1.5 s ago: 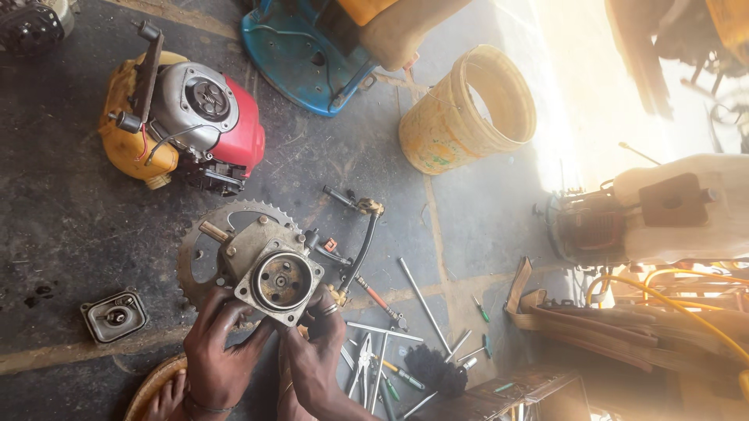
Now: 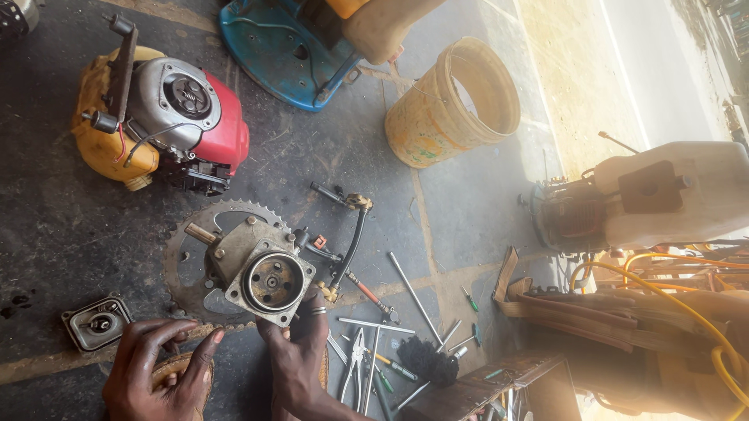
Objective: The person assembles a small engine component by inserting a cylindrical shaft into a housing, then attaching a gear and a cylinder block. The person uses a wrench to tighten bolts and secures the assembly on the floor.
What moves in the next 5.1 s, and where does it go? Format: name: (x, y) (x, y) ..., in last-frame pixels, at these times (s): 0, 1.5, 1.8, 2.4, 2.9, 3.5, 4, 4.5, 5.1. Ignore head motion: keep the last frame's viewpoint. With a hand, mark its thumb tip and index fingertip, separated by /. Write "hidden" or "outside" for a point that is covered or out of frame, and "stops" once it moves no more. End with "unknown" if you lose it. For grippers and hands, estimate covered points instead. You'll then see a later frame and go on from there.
grey metal pump housing with clutch drum and shaft: (260, 268) (245, 276) (243, 272) (245, 272) (244, 272) (248, 267) (245, 267) (241, 266) (239, 266)
left hand: (216, 343)/(194, 327) (196, 388)/(195, 368) (193, 384)/(186, 366) (205, 376)/(202, 358) (204, 370)/(201, 353) (201, 366)/(207, 347) (204, 365)/(201, 349) (204, 366)/(198, 349) (198, 375)/(199, 350)
right hand: (263, 317)/(283, 286) (253, 319)/(265, 301) (248, 326)/(262, 300) (250, 321)/(265, 297) (252, 320)/(265, 303) (249, 310)/(266, 282) (251, 314)/(264, 292) (250, 322)/(266, 302) (245, 320)/(262, 293)

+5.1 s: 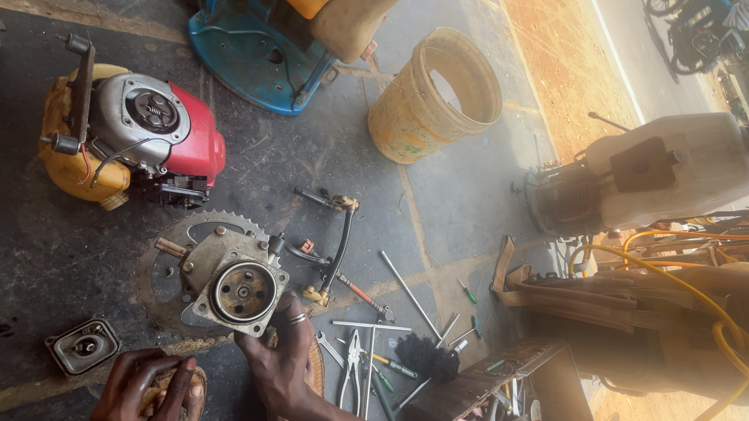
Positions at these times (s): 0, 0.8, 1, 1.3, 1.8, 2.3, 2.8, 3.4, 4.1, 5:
grey metal pump housing with clutch drum and shaft: (229, 277) (230, 277) (232, 280) (232, 279) (234, 280) (227, 277) (228, 279) (222, 281) (266, 281) (254, 282)
left hand: (198, 388)/(197, 362) (199, 385)/(195, 361) (197, 386)/(196, 361) (199, 381)/(196, 362) (198, 382)/(194, 362) (194, 382)/(197, 359) (196, 380)/(192, 361) (194, 386)/(191, 366) (223, 347)/(208, 334) (338, 326)/(311, 259)
right hand: (239, 331)/(255, 303) (240, 330)/(254, 309) (242, 328)/(255, 317) (238, 325)/(253, 299) (243, 330)/(256, 315) (239, 327)/(252, 305) (235, 332)/(252, 316) (233, 333)/(245, 310) (276, 337)/(292, 307) (363, 375)/(362, 355)

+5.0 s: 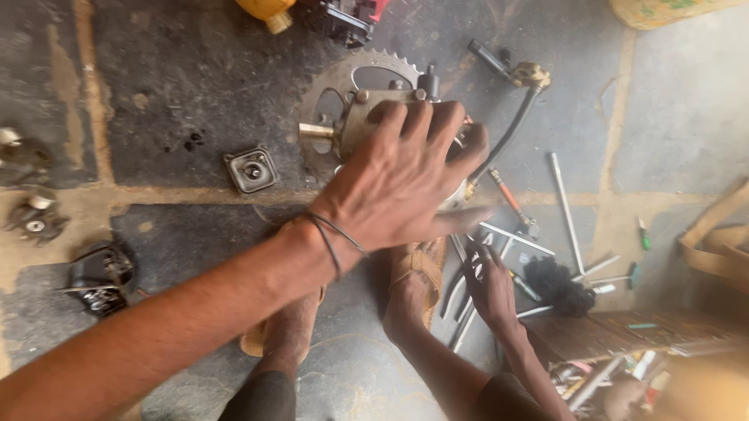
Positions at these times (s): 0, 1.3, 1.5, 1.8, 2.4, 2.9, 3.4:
grey metal pump housing with clutch drum and shaft: (392, 131) (364, 120) (364, 119) (366, 121) (370, 122) stops
steel open-ended wrench: (459, 249) (440, 206) (463, 181) (482, 191) (441, 159) (450, 173) hidden
left hand: (479, 212)/(467, 119) (466, 125)/(448, 68) (468, 132)/(451, 70) (466, 130)/(451, 72) (467, 139)/(460, 93) (468, 147)/(454, 106) (459, 137)/(449, 113)
right hand: (469, 266)/(474, 248) (461, 205)/(469, 197) (494, 195)/(500, 186) (507, 217)/(510, 213) (460, 180)/(449, 163) (462, 169)/(455, 181) (439, 191)/(432, 204)

